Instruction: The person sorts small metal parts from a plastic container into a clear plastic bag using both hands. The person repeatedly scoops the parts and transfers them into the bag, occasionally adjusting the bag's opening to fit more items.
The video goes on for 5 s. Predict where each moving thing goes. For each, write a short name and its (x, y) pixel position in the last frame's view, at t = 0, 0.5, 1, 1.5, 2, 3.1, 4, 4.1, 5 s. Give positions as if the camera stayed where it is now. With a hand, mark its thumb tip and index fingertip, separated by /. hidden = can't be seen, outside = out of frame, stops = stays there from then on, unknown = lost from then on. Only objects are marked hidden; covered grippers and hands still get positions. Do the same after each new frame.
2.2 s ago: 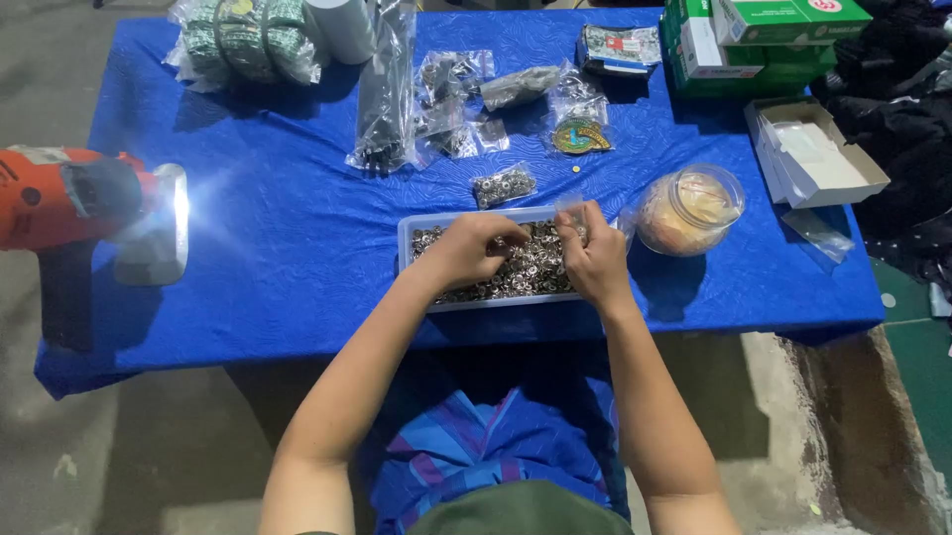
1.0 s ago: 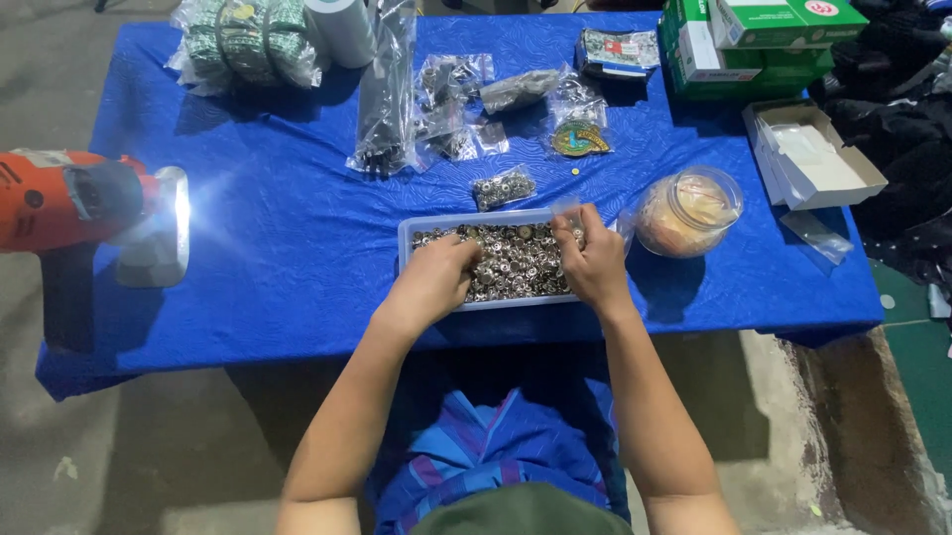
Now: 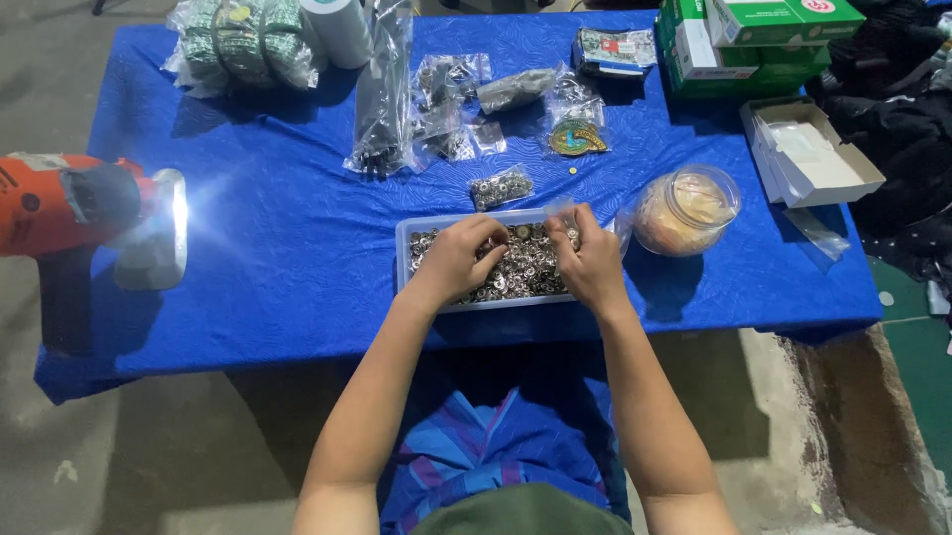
small clear plastic bag: (565, 221) (565, 224) (563, 222) (564, 222) (562, 224) (548, 232) (522, 249) stops
right hand: (545, 222)/(554, 226) (544, 223)/(554, 226) (544, 222)/(553, 226) (542, 224)/(552, 226) (541, 225)/(555, 229) (533, 238)/(550, 242) (514, 266)/(523, 248) (511, 268)/(518, 246) (511, 264)/(525, 256)

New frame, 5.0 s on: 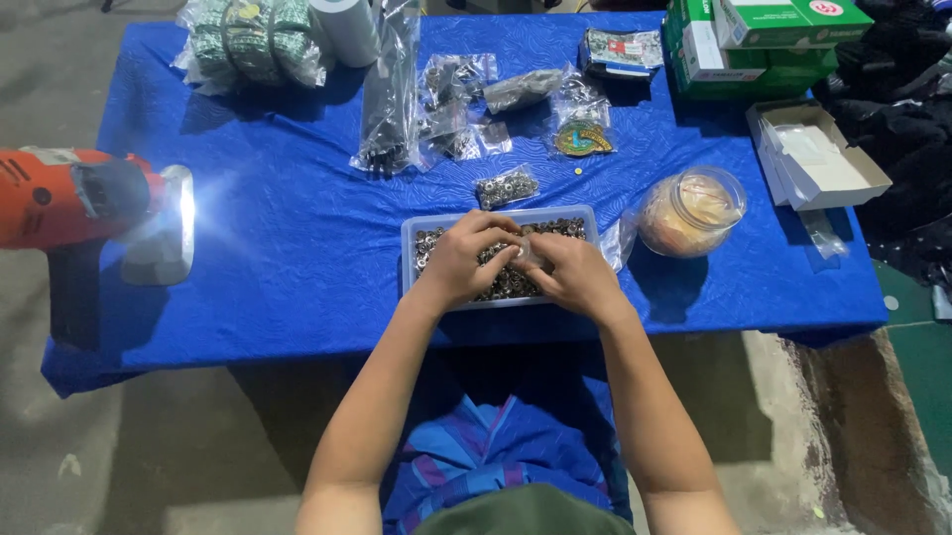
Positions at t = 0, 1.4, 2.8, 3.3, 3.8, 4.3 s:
small clear plastic bag: (525, 250) (531, 247) (558, 232) (580, 223) (548, 239) (558, 234)
left hand: (518, 248)/(516, 247) (516, 248)/(515, 239) (520, 268)/(520, 254) (512, 258)/(511, 248) stops
right hand: (515, 264)/(529, 256) (517, 255)/(525, 244) (543, 230)/(549, 224) (562, 219)/(560, 225) (534, 245)/(557, 260) (540, 231)/(555, 245)

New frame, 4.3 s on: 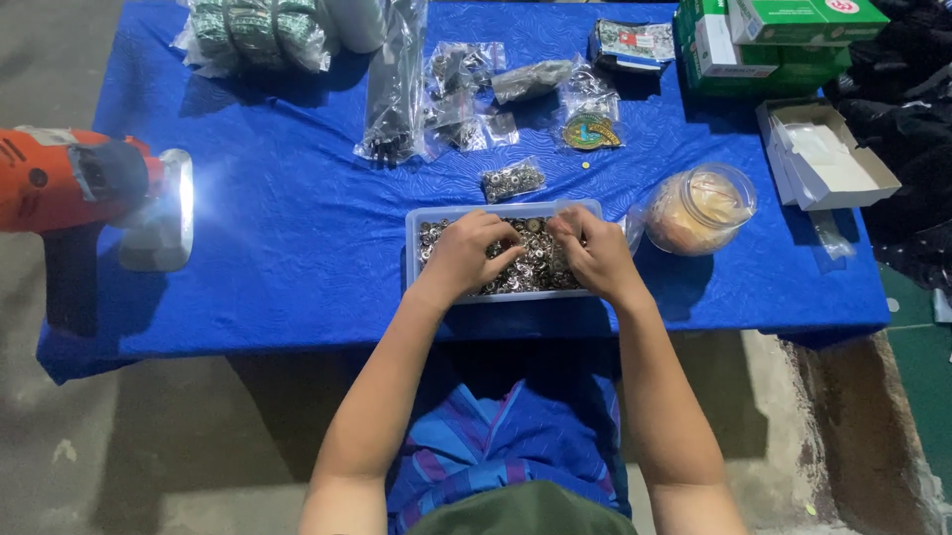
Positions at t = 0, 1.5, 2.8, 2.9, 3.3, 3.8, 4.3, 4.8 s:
small clear plastic bag: (567, 227) (556, 227) (544, 233) (543, 232) (543, 232) (547, 233) (552, 234) (569, 226)
left hand: (521, 250)/(517, 243) (513, 244)/(514, 238) (515, 231)/(518, 225) (516, 230)/(519, 223) (517, 235)/(516, 227) (530, 229)/(531, 226) (542, 222)/(539, 219) (532, 215)/(539, 211)
right hand: (548, 224)/(563, 238) (535, 232)/(564, 245) (533, 253)/(552, 240) (530, 252)/(554, 242) (530, 251)/(557, 243) (534, 250)/(554, 237) (534, 252)/(557, 232) (549, 228)/(567, 216)

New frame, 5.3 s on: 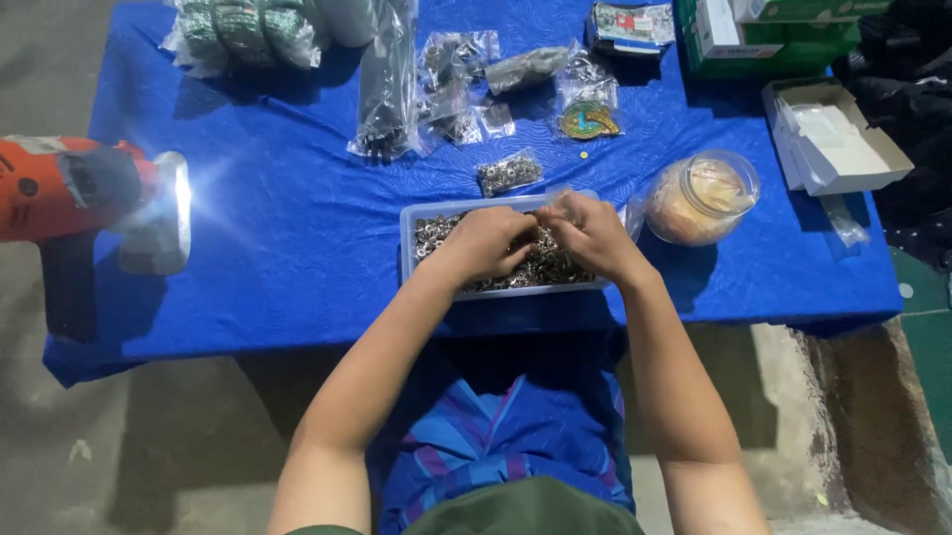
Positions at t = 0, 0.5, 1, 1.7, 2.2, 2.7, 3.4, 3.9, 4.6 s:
left hand: (530, 251)/(534, 236) (524, 242)/(525, 228) (515, 243)/(521, 230) (524, 210)/(526, 200) (532, 224)/(541, 215) (524, 246)/(522, 236) (522, 251)/(528, 234) (510, 250)/(528, 240) (515, 244)/(530, 235)
right hand: (541, 216)/(556, 223) (541, 198)/(545, 204) (540, 201)/(557, 200) (527, 224)/(543, 207) (541, 231)/(541, 210) (526, 230)/(549, 214) (541, 221)/(549, 211) stops

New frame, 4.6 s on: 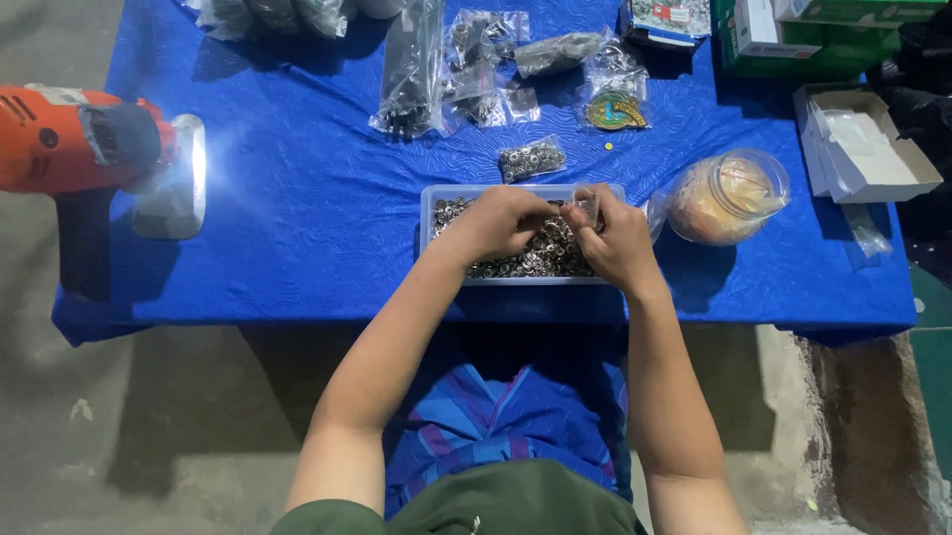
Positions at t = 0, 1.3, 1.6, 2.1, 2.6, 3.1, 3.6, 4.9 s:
small clear plastic bag: (586, 210) (564, 218) (564, 219) (635, 208) (615, 208) (592, 203) (583, 223) (568, 215)
left hand: (537, 230)/(552, 222) (546, 213)/(552, 200) (554, 214)/(559, 197) (584, 253)/(588, 233) (576, 255)/(581, 240) (556, 220)/(556, 220) (528, 246)/(531, 233) (520, 232)/(521, 220)
right hand: (562, 210)/(575, 202) (553, 231)/(570, 216) (549, 230)/(566, 216) (623, 203)/(610, 219) (597, 208)/(603, 215) (577, 201)/(581, 215) (563, 230)/(576, 227) (554, 225)/(569, 226)

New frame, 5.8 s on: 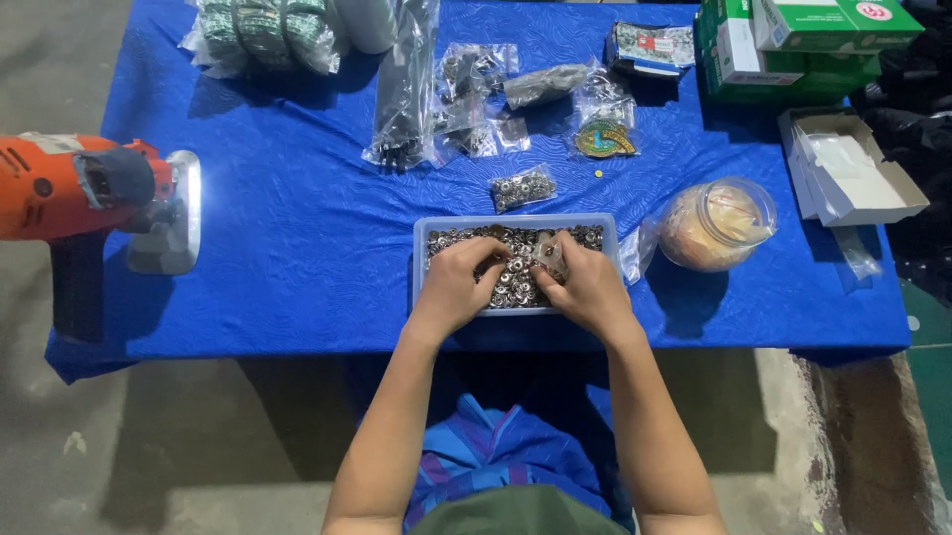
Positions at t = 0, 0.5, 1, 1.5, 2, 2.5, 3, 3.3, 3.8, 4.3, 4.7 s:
left hand: (503, 267)/(511, 254) (513, 276)/(514, 263) (502, 277)/(499, 273) (507, 276)/(515, 257) (503, 261)/(507, 249) (502, 262)/(507, 245) (502, 264)/(512, 251) (502, 267)/(515, 262) (505, 263)/(514, 249) (538, 265)/(546, 250) (543, 264)/(554, 245)
right hand: (534, 273)/(553, 258) (534, 259)/(558, 260) (532, 260)/(555, 258) (546, 248)/(555, 242) (550, 251)/(560, 253) (547, 253)/(557, 243) (538, 261)/(550, 252) (533, 264)/(548, 261) (526, 269)/(543, 261) (534, 275)/(539, 245) (540, 271)/(540, 240)

